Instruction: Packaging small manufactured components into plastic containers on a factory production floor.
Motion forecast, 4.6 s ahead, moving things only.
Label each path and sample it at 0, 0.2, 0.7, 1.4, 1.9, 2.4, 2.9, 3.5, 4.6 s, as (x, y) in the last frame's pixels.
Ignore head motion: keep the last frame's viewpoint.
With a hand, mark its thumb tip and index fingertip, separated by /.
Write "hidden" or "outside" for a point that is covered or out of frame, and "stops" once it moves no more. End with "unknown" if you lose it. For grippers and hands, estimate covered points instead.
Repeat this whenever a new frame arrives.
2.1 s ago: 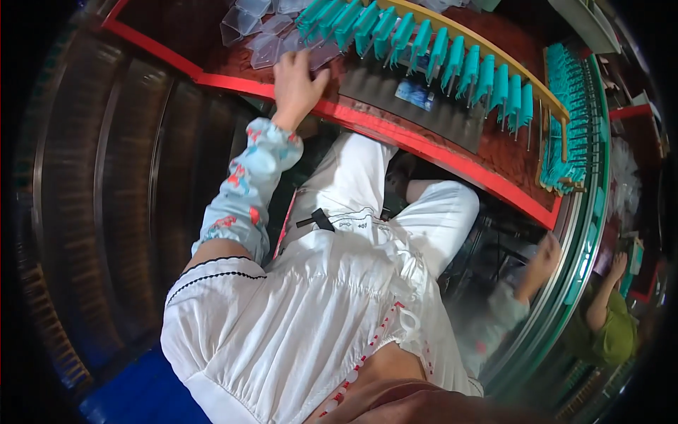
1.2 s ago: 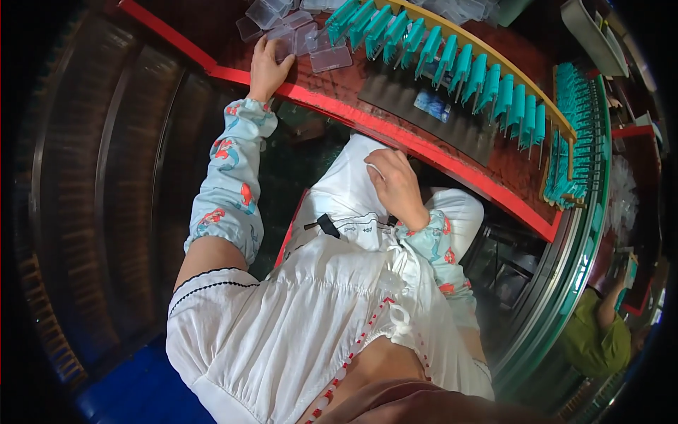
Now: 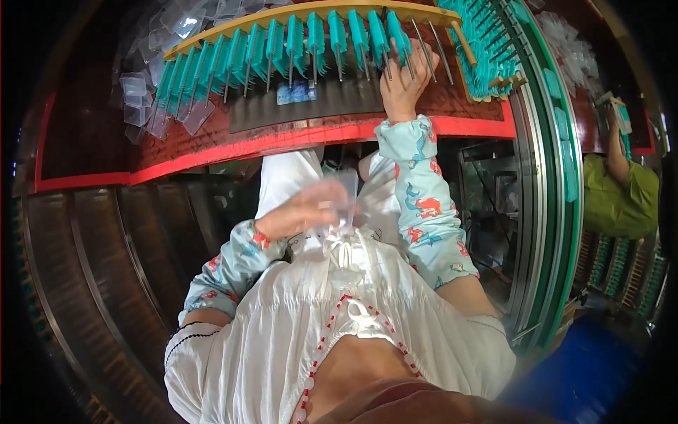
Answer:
clear hinged plastic box: (339, 201) (333, 134) (382, 137) (351, 136) (366, 144) (373, 173) (381, 168) (402, 177) (576, 210)
bunch of teal floss picks: (399, 42) (406, 118) (366, 162) (347, 155) hidden hidden hidden hidden hidden
bunch of teal floss picks: hidden (387, 24) (390, 30) (394, 38) (367, 157) (370, 176) (380, 166) (398, 179) hidden
left hand: (331, 212)/(344, 201) (328, 135)/(351, 130) (366, 114)/(394, 132) (326, 114)/(370, 125) (337, 114)/(379, 122) (343, 126)/(394, 149) (374, 170)/(370, 141) (387, 162)/(390, 159) (273, 140)/(262, 126)
right hand: (391, 59)/(398, 46) (401, 113)/(397, 101) (397, 163)/(393, 151) (401, 52)/(395, 17) (371, 167)/(388, 136) (385, 180)/(392, 160) (395, 176)/(400, 163) (406, 178)/(411, 164) (568, 201)/(576, 199)

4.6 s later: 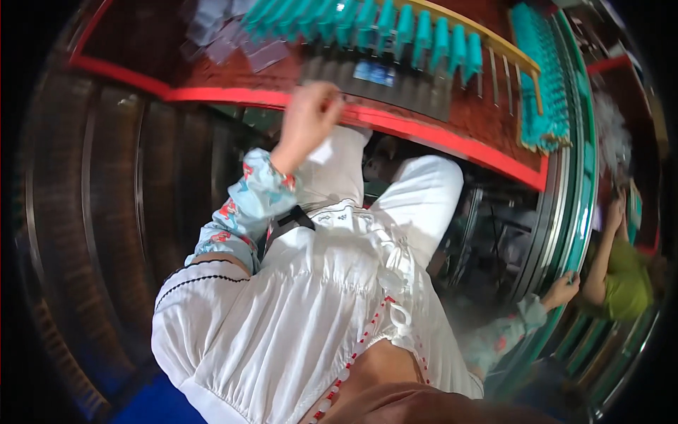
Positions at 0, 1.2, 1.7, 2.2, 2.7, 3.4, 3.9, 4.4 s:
clear hinged plastic box: (266, 52) (370, 198) (412, 116) (431, 132) (426, 132) (425, 132) (412, 124) (428, 127)
bunch of teal floss picks: (472, 57) (472, 57) (456, 130) (418, 138) (421, 146) (416, 145) (405, 139) hidden
single teal floss pick: hidden hidden (475, 114) (475, 114) (486, 137) (449, 133) (410, 131) hidden
bunch of teal floss picks: hidden hidden (471, 46) hidden hidden hidden (475, 56) (442, 139)
left hand: (341, 106)/(336, 89) (360, 206)/(365, 196) (408, 100)/(431, 119) (418, 99)/(444, 126) (415, 102)/(443, 130) (419, 105)/(442, 130) (397, 92)/(428, 125) (409, 92)/(444, 120)
right hand: (569, 268)/(575, 269) (459, 90)/(469, 83) (460, 129)/(460, 122) (438, 160)/(438, 148) (488, 145)/(494, 146) (441, 153)/(437, 137) (478, 66)/(484, 42) (436, 145)/(457, 125)

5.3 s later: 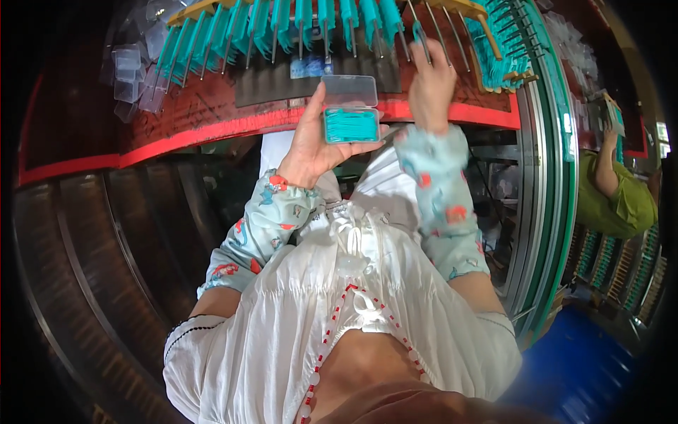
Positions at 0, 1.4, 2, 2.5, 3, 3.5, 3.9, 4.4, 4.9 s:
clear hinged plastic box: (351, 109) (410, 169) (573, 200) hidden hidden hidden hidden hidden hidden
clear hinged plastic box: (153, 94) (153, 94) (157, 83) (161, 74) (216, 165) (349, 199) (331, 107) (367, 110) (338, 116)
bunch of teal floss picks: (351, 125) (412, 171) hidden hidden hidden hidden hidden hidden hidden
bunch of teal floss picks: (391, 19) (391, 19) (391, 19) (391, 19) (391, 19) (391, 19) (418, 81) (368, 129) (338, 132)
left hand: (321, 82)/(368, 102) (412, 159)/(406, 153) (405, 165)/(405, 160) (176, 76)/(151, 70) (219, 161)/(204, 133) (332, 205)/(342, 194) (322, 104)/(347, 103) (345, 82)/(385, 102) (314, 90)/(362, 104)
right hand: (411, 54)/(411, 48) (415, 169)/(420, 156) (569, 191)/(580, 197) (435, 122)/(436, 114) (236, 155)/(218, 141) (386, 51)/(400, 37) (398, 82)/(397, 71) (397, 129)/(384, 103) (400, 29)/(404, 1)

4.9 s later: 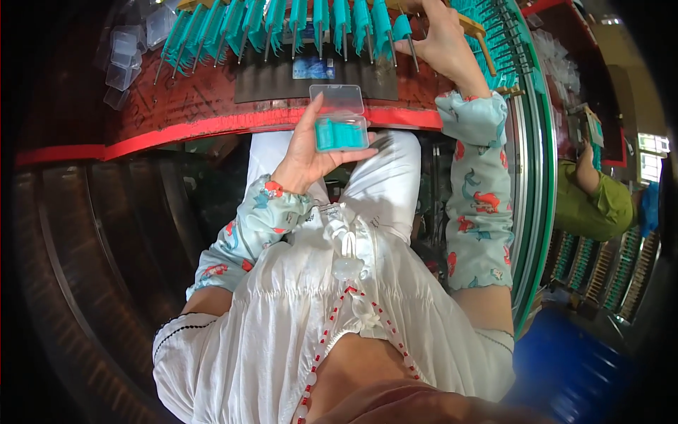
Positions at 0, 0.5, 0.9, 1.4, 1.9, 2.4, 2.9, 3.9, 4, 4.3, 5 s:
clear hinged plastic box: (339, 119) (387, 125) (404, 150) (370, 154) (436, 131) (547, 205) hidden hidden hidden hidden hidden
clear hinged plastic box: hidden hidden hidden hidden hidden hidden hidden (296, 97) (330, 100) (314, 161) (364, 109)
bunch of teal floss picks: (402, 28) (371, 134) (372, 154) (350, 152) (377, 152) (547, 205) hidden hidden hidden hidden hidden
bunch of teal floss picks: (381, 26) (381, 26) (381, 26) (381, 26) (381, 26) (381, 26) (381, 26) (381, 26) (381, 26) (381, 26) (372, 124)
left hand: (316, 92)/(360, 110) (345, 86)/(385, 102) (346, 100)/(390, 129) (348, 153)/(340, 141) (370, 124)/(382, 134) (298, 122)/(300, 117) (126, 84)/(119, 77) (249, 120)/(233, 99) (254, 123)/(233, 100) (306, 155)/(334, 156) (345, 81)/(374, 106)
right hand: (404, 40)/(411, 16) (373, 143)/(388, 114) (397, 134)/(401, 112) (365, 151)/(366, 137) (376, 169)/(393, 137) (541, 198)/(551, 198) (366, 127)/(363, 117) (318, 95)/(318, 106) (347, 102)/(346, 113) (335, 130)/(339, 127) (387, 132)/(385, 119)

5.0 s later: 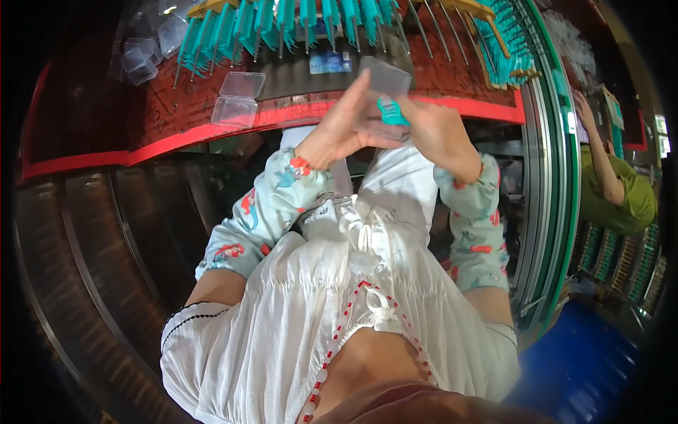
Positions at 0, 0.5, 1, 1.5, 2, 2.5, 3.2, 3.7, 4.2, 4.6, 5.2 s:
clear hinged plastic box: (383, 98) (355, 105) (357, 101) (372, 113) (399, 125) (412, 150) (571, 179) hidden hidden hidden hidden
clear hinged plastic box: (238, 100) (238, 100) (238, 100) (238, 100) (238, 100) (238, 100) (238, 100) (307, 122) (333, 120) (339, 100) (353, 110)
bunch of teal floss picks: (393, 112) (351, 121) (353, 118) hidden hidden hidden hidden hidden hidden hidden hidden
bunch of teal floss picks: hidden (384, 1) (397, 44) (368, 127) (395, 124) (411, 152) hidden hidden hidden hidden hidden
bunch of teal floss picks: (370, 19) (370, 19) (370, 19) (370, 19) (370, 19) (370, 19) (370, 19) (370, 19) (370, 12) (382, 94) (351, 127)
left hand: (362, 72)/(394, 95) (333, 83)/(375, 97) (330, 77)/(372, 93) (343, 81)/(388, 98) (394, 123)/(396, 112) (414, 142)/(409, 134) (324, 114)/(304, 95) (313, 137)/(284, 107) (319, 120)/(341, 115) (320, 88)/(346, 88) (331, 88)/(371, 99)
right hand: (409, 119)/(406, 107) (405, 32)/(397, 8) (400, 56)/(394, 26) (374, 137)/(381, 102) (406, 141)/(407, 131) (418, 149)/(422, 139) (570, 177)/(582, 182) (317, 118)/(317, 93) (368, 39)/(384, 23) (383, 103)/(376, 86) (388, 25)/(384, 7)

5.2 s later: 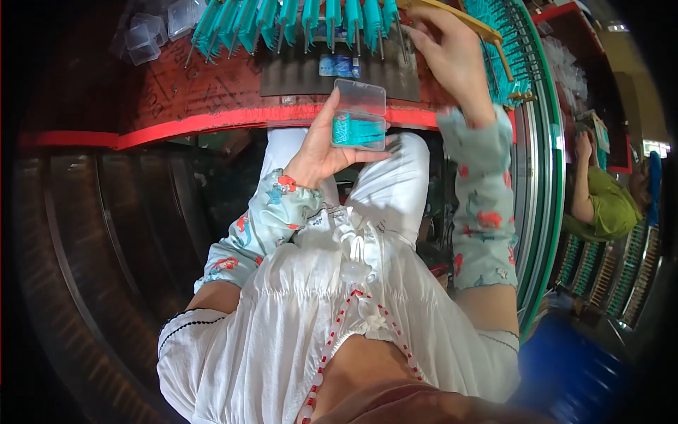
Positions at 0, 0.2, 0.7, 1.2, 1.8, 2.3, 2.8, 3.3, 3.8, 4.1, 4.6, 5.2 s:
clear hinged plastic box: (359, 116) (345, 111) (372, 110) (376, 130) (391, 144) (482, 169) hidden hidden hidden hidden hidden hidden
clear hinged plastic box: hidden hidden hidden hidden hidden hidden hidden (202, 13) (178, 84) (292, 120) (342, 115) (333, 108)
bunch of teal floss picks: (358, 132) (344, 128) hidden hidden hidden hidden hidden hidden hidden hidden hidden hidden
bunch of teal floss picks: (390, 13) (397, 20) (388, 118) (371, 143) (391, 145) (479, 168) hidden hidden hidden hidden hidden hidden
bunch of teal floss picks: (373, 22) (373, 22) (373, 22) (373, 22) (373, 22) (373, 22) (373, 22) (373, 22) (382, 16) (384, 93) (340, 131) (329, 124)
bunch of teal floss picks: hidden hidden hidden hidden hidden hidden hidden hidden hidden (371, 9) (371, 9) (380, 49)
left hand: (341, 92)/(378, 107) (324, 91)/(360, 101) (344, 79)/(387, 98) (344, 92)/(389, 117) (396, 139)/(390, 130) (439, 142)/(438, 146) (234, 74)/(231, 72) (199, 29)/(184, 16) (169, 80)/(191, 66) (278, 109)/(312, 105) (318, 89)/(364, 104) (308, 82)/(352, 96)
right hand: (409, 38)/(407, 20) (403, 26)/(408, 8) (380, 129)/(401, 99) (398, 134)/(400, 108) (403, 145)/(406, 135) (484, 173)/(491, 156) (548, 183)/(553, 184) (341, 142)/(336, 133) (375, 32)/(383, 16) (373, 96)/(369, 83) (385, 99)/(372, 72) (377, 64)/(375, 30)

